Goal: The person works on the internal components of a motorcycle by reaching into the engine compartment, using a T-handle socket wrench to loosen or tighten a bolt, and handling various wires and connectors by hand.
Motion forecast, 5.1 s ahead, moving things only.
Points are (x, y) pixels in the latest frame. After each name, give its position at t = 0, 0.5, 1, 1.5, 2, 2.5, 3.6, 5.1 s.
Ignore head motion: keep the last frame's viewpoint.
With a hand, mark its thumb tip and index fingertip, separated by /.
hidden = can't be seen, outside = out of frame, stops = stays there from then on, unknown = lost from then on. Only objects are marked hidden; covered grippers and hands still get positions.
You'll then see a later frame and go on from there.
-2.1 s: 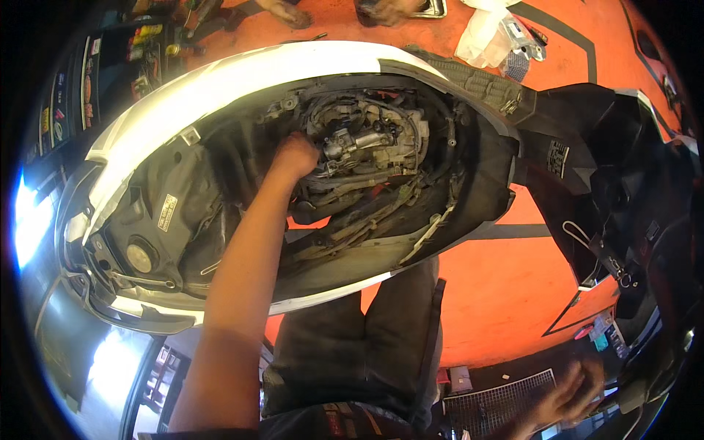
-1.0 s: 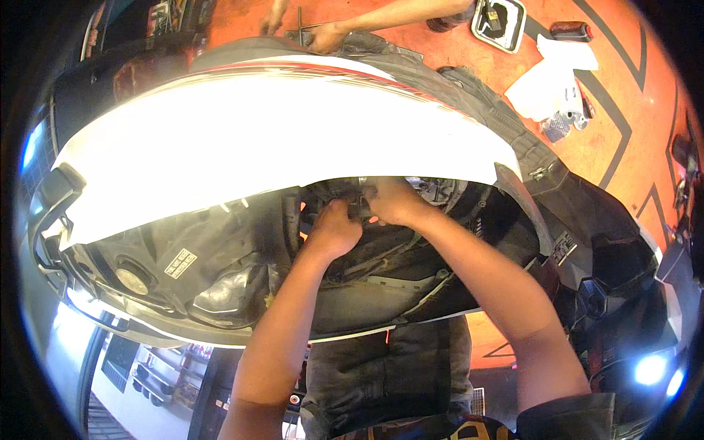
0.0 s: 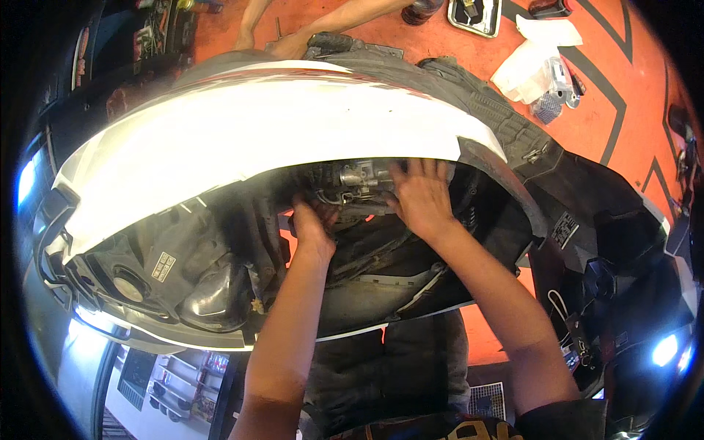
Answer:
silver throttle body and intake assembly: (361, 177) (363, 171) (359, 173) (359, 171) (361, 172) (354, 175) (363, 174) (390, 180)
left hand: (295, 186)/(312, 185) (296, 167)/(317, 159) (308, 162)/(326, 164) (338, 183)/(303, 176) (366, 198)/(328, 187) (356, 199)/(329, 184) (365, 197)/(326, 187) (377, 194)/(367, 147)
right hand: (393, 203)/(395, 168) (385, 190)/(398, 170) (380, 192)/(387, 170) (375, 196)/(384, 178) (376, 192)/(382, 176) (353, 199)/(330, 163) (325, 155)/(324, 160) (443, 171)/(445, 160)

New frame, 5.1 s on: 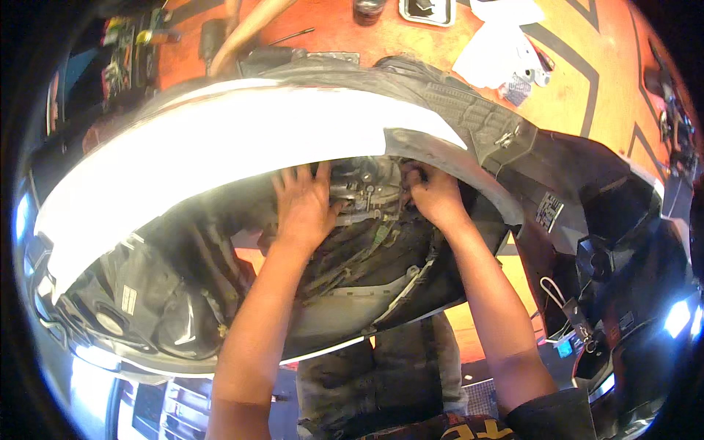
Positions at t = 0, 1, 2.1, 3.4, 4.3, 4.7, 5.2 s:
silver throttle body and intake assembly: (354, 187) (348, 198) (331, 214) (349, 207) (347, 202) stops
left hand: (339, 203)/(320, 157) (325, 205)/(326, 175) (311, 230)/(329, 188) (321, 220)/(337, 185) (315, 213)/(334, 181) (317, 210)/(337, 180) (318, 208)/(339, 177)
right hand: (405, 170)/(407, 158) (340, 215)/(356, 200) (339, 235)/(350, 221) (391, 190)/(395, 180) (369, 202)/(369, 198) (371, 200)/(371, 195) (362, 195)/(364, 196)

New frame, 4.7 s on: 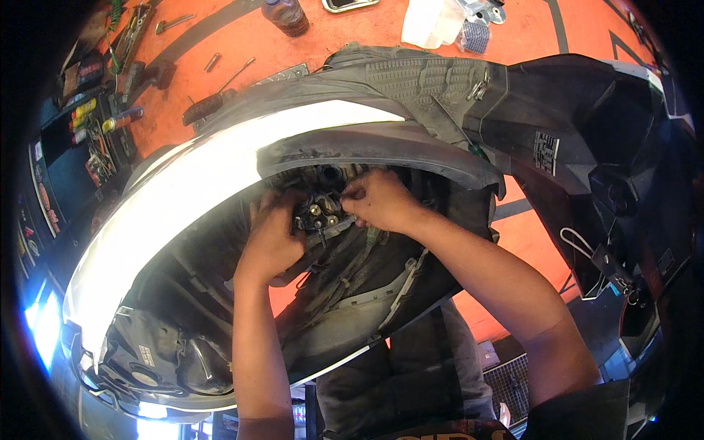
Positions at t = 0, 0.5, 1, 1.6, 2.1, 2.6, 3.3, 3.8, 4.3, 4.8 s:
silver throttle body and intake assembly: (321, 213) (321, 212) (324, 190) (329, 182) (331, 184) (332, 183) (309, 190) (308, 192) (313, 193) (337, 172)
left hand: (292, 233)/(303, 197) (293, 231)/(303, 194) (309, 203)/(301, 172) (323, 211)/(309, 187) (322, 204)/(308, 165) (323, 205)/(312, 167) (314, 205)/(269, 194) (320, 203)/(273, 192) (324, 198)/(285, 187) (338, 183)/(298, 169)
right hand: (344, 205)/(347, 199) (332, 203)/(339, 203) (321, 193)/(336, 175) (331, 185)/(362, 179) (333, 188)/(349, 174) (335, 189)/(352, 182) (343, 186)/(354, 169) (325, 179)/(327, 168) (329, 187)/(326, 171) (351, 165)/(332, 131)

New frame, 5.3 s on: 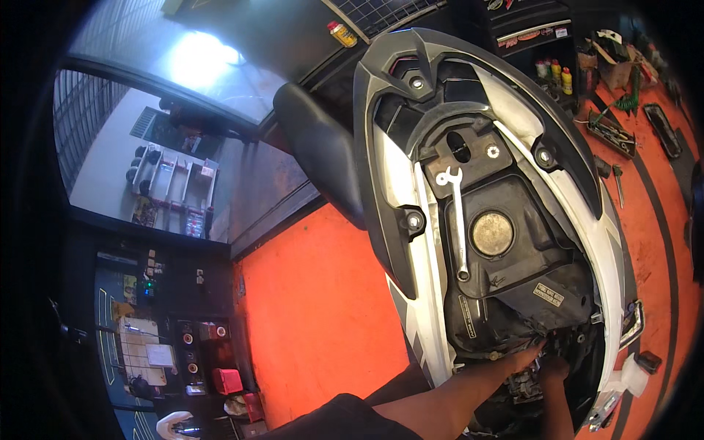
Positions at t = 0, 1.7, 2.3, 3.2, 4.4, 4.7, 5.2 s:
silver throttle body and intake assembly: (532, 368) (526, 353) (523, 353) (525, 355) (519, 347) stops
left hand: (545, 340)/(543, 338) (520, 357)/(528, 327) stops
right hand: (543, 371)/(547, 366) (536, 359)/(543, 361) (534, 367)/(533, 361) (537, 367)/(537, 363) (520, 359)/(529, 353) (523, 361)/(529, 357) (528, 359)/(531, 354)

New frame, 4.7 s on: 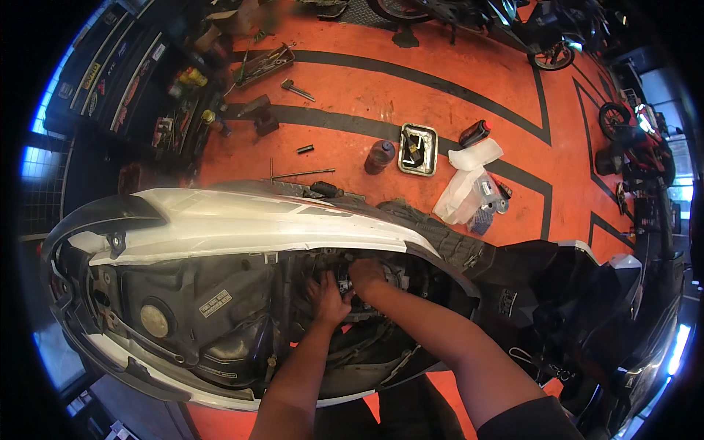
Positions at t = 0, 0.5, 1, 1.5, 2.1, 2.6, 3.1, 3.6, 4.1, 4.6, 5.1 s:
left hand: (350, 295)/(330, 273) (352, 293)/(331, 274) (354, 292)/(330, 273) (354, 291)/(330, 272) (350, 292)/(328, 269) (349, 291)/(330, 271) (351, 292)/(328, 269) (345, 299)/(327, 272) (333, 299)/(314, 270) (355, 309)/(336, 281) (215, 309)/(206, 279)
right hand: (359, 289)/(361, 280) (364, 280)/(362, 274) (368, 277)/(367, 275) (372, 296)/(366, 285) (366, 298)/(362, 288) (366, 296)/(364, 285) (367, 297)/(365, 289) (365, 300)/(363, 290) (350, 299)/(349, 288) (350, 309)/(346, 293) (356, 311)/(353, 296)

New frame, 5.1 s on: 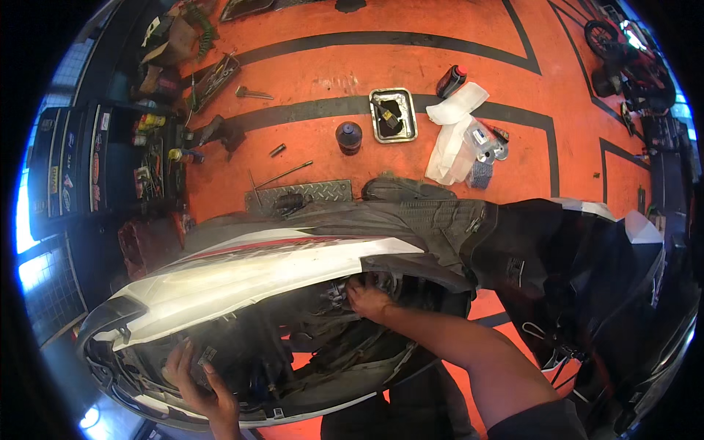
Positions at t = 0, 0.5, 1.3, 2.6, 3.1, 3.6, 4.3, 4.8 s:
green-handled screwdriver: hidden hidden (383, 166) (345, 168) (346, 182) (324, 175) hidden hidden
T-handle socket wrench: (282, 176) (282, 176) (282, 176) (282, 176) (297, 189) (260, 200) (337, 277) (338, 290)
left hand: (203, 364)/(190, 343) (130, 313)/(112, 295) (135, 325)/(104, 296) unknown
right hand: (357, 306)/(353, 292) (425, 379)/(423, 372) (414, 186)/(415, 172) (368, 175)/(366, 166) (363, 190)/(368, 180) (343, 178)/(348, 173) (379, 259)/(391, 240) (436, 292)/(432, 291)

